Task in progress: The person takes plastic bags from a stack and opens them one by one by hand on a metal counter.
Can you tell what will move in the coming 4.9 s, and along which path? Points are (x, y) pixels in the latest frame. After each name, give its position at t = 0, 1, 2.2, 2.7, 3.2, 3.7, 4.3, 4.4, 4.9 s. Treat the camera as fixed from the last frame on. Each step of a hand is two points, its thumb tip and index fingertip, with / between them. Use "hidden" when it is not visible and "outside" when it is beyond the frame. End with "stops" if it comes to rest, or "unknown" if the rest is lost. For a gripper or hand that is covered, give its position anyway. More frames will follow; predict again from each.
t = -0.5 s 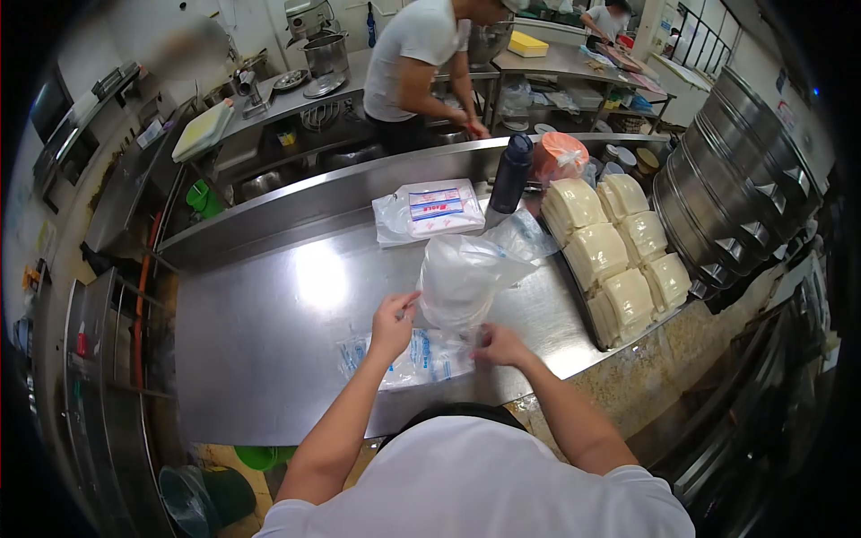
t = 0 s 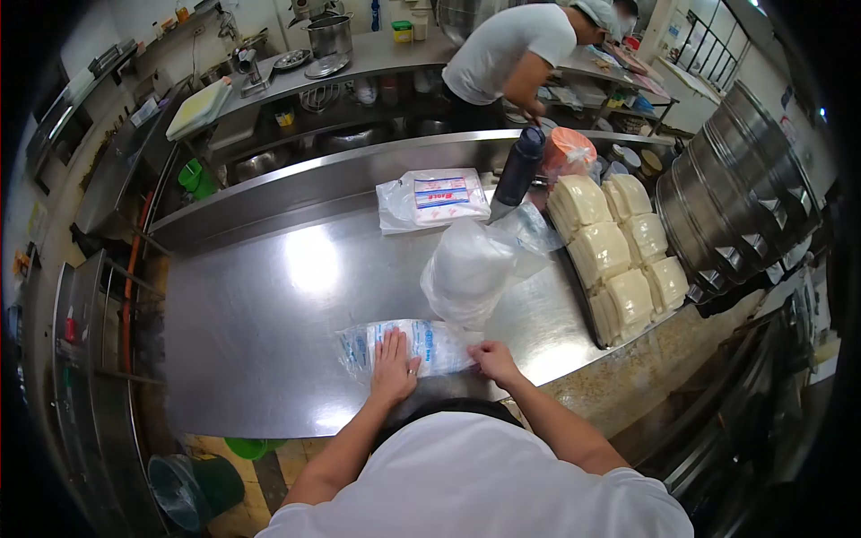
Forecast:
translucent plastic bag: (455, 350) (509, 370) (506, 290) (483, 278) (480, 277) (485, 271) (496, 273) (498, 273) (492, 268)
left hand: (416, 359)/(401, 333) (506, 369)/(501, 342) (461, 224)/(463, 234) (436, 244)/(446, 256) (439, 273)/(440, 271) (435, 288)/(435, 270) (444, 293)/(453, 270) (444, 291)/(452, 267) (436, 290)/(437, 275)
right hand: (470, 352)/(471, 358) (520, 358)/(512, 366) (529, 225)/(529, 240) (503, 253)/(499, 256) (486, 312)/(489, 291) (477, 314)/(478, 280) (484, 317)/(479, 280) (497, 316)/(500, 279) (515, 327)/(519, 318)

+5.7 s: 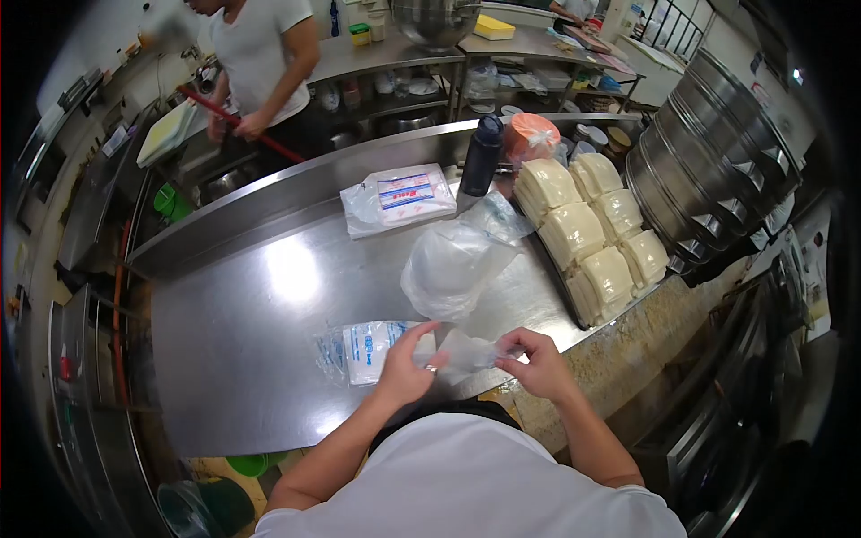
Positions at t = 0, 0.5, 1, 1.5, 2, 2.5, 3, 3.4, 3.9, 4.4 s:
translucent plastic bag: (465, 354) (472, 349) (477, 358) (488, 329) (448, 284) (482, 278) (435, 282) (441, 276) (456, 273) (456, 273)
blue-printed pack of plastic bags: (379, 351) (379, 351) (379, 351) (379, 351) (379, 351) (379, 351) (379, 351) (379, 351) (379, 351) (378, 374)
left hand: (446, 356)/(435, 323) (461, 369)/(455, 352) (479, 340)/(475, 333) (441, 313)/(439, 311) (424, 239)/(428, 259) (421, 259)/(425, 256) (404, 287)/(409, 276) (410, 296)/(409, 280) (382, 330)/(380, 319) (409, 363)/(406, 360)
right hand: (499, 363)/(500, 351) (502, 336)/(503, 338) (488, 320)/(494, 336) (533, 262)/(531, 278) (469, 238)/(478, 245) (476, 234)/(481, 244) (463, 269)/(465, 265) (451, 318)/(445, 284) (469, 328)/(485, 300) (410, 386)/(417, 358)

